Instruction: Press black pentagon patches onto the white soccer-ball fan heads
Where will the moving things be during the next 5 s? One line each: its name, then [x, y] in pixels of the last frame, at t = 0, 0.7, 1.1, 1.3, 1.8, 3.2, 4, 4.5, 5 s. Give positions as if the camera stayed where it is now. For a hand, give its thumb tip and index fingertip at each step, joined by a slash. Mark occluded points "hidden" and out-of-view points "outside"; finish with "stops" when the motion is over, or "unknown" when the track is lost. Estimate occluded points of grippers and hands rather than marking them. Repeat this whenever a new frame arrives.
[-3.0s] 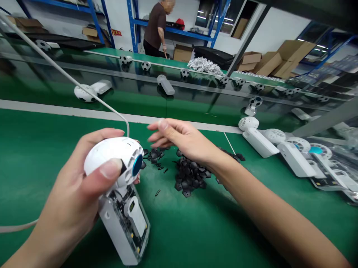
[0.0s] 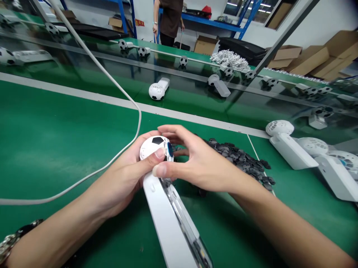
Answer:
white soccer-ball handheld fan: [168, 197] [169, 203] [150, 195] [142, 194] [143, 195] [119, 179] hidden [147, 123] [154, 97]
black pentagon patch: [165, 158] [163, 170] [136, 174] hidden hidden hidden hidden hidden hidden
black pentagon patch: hidden hidden hidden hidden [172, 138] [146, 184] hidden hidden hidden
left hand: [172, 147]/[164, 136] [173, 183]/[156, 133] [163, 139]/[149, 132] [149, 139]/[142, 133] [152, 134]/[152, 139] unknown
right hand: [154, 164]/[157, 129] [149, 173]/[141, 127] [171, 135]/[160, 126] [181, 141]/[176, 146] [175, 135]/[170, 136] unknown

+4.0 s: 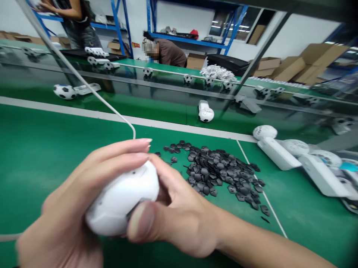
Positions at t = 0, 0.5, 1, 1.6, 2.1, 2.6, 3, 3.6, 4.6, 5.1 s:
white soccer-ball handheld fan: [123, 197] [135, 147] [142, 117] [144, 134] [145, 133] [142, 130] [145, 131] [149, 133] [140, 123] [136, 116]
black pentagon patch: hidden hidden hidden hidden [154, 151] [151, 151] [151, 157] [150, 161] [153, 173] [146, 160]

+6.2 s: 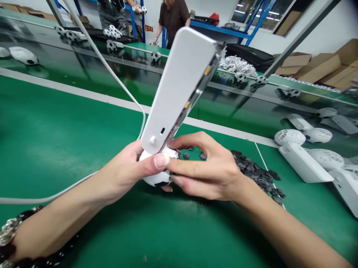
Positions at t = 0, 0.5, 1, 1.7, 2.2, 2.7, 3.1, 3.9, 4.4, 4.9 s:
white soccer-ball handheld fan: [173, 112] [184, 111] [177, 165] [237, 130] [274, 109] stops
white soccer-ball handheld fan: [302, 157] [302, 157] [302, 157] [302, 157] [302, 157] [278, 118] [163, 143] [148, 191] [150, 203] [150, 205]
black pentagon patch: [178, 139] [170, 157] hidden hidden hidden hidden hidden hidden hidden hidden
left hand: [174, 154]/[181, 144] [167, 153]/[174, 138] [178, 169]/[162, 137] unknown
right hand: [176, 174]/[163, 168] [166, 160]/[156, 134] [134, 193]/[151, 118] [220, 105]/[164, 132] [259, 113]/[263, 103] [263, 133]/[277, 107] [172, 176]/[163, 134] [191, 158]/[188, 156] [190, 152]/[187, 153] [185, 146]/[183, 148]

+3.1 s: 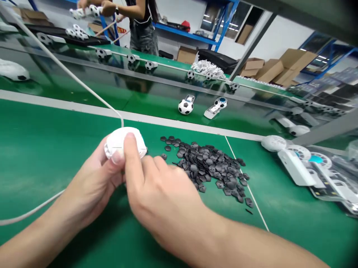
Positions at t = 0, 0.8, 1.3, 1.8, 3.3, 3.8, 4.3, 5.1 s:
white soccer-ball handheld fan: [126, 149] [114, 201] [115, 213] [114, 215] [107, 203] [112, 191] [117, 181] [125, 210]
black pentagon patch: hidden hidden hidden [158, 148] [121, 222] [110, 173] [104, 145] [133, 149]
left hand: [130, 142]/[134, 139] [127, 142]/[132, 145] [134, 144]/[140, 151] [136, 145]/[143, 151] unknown
right hand: [137, 180]/[126, 140] [167, 159]/[164, 157] [166, 153]/[164, 155] [158, 149]/[157, 150] [52, 242]/[58, 154] unknown

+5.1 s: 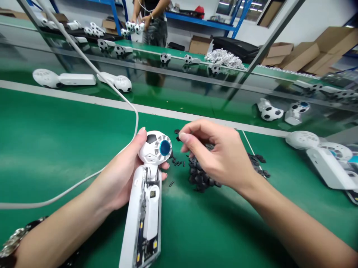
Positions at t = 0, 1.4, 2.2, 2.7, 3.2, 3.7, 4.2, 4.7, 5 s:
white soccer-ball handheld fan: [148, 192] [158, 193] [150, 189] [148, 200] [135, 162] hidden hidden hidden [143, 186]
black pentagon patch: [151, 138] [162, 144] [144, 154] [144, 156] [146, 159] hidden hidden hidden hidden
black pentagon patch: [179, 138] [163, 167] hidden hidden [101, 173] hidden hidden hidden hidden
black pentagon patch: hidden hidden hidden [164, 150] [157, 165] hidden hidden hidden hidden
left hand: [143, 134]/[163, 143] [183, 186]/[159, 135] [160, 145]/[164, 150] [160, 137]/[173, 143] unknown
right hand: [180, 137]/[176, 141] [151, 175]/[150, 127] [195, 158]/[195, 158] [165, 156]/[161, 160] [178, 161]/[161, 144] unknown

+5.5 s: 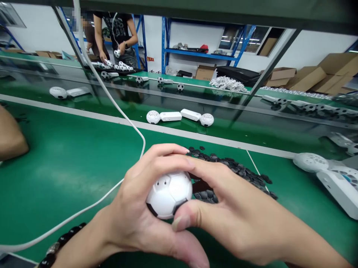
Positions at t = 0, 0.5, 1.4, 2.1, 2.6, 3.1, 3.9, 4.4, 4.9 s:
white soccer-ball handheld fan: [169, 194] [169, 191] [171, 184] [170, 199] [161, 180] [166, 195] [169, 195] [176, 190] [184, 184]
black pentagon patch: hidden hidden hidden hidden hidden [186, 154] [178, 160] [183, 168] [189, 180]
left hand: outside/[199, 166] [217, 241]/[192, 158] [181, 141]/[173, 144] [186, 149]/[183, 151] [160, 137]/[166, 140] [171, 146]/[178, 148] [190, 158]/[182, 149] unknown
right hand: [165, 221]/[165, 205] [162, 209]/[157, 185] [201, 181]/[204, 181] [183, 173]/[181, 170] [198, 185]/[198, 189] [193, 152]/[183, 153] [195, 158]/[187, 149] unknown

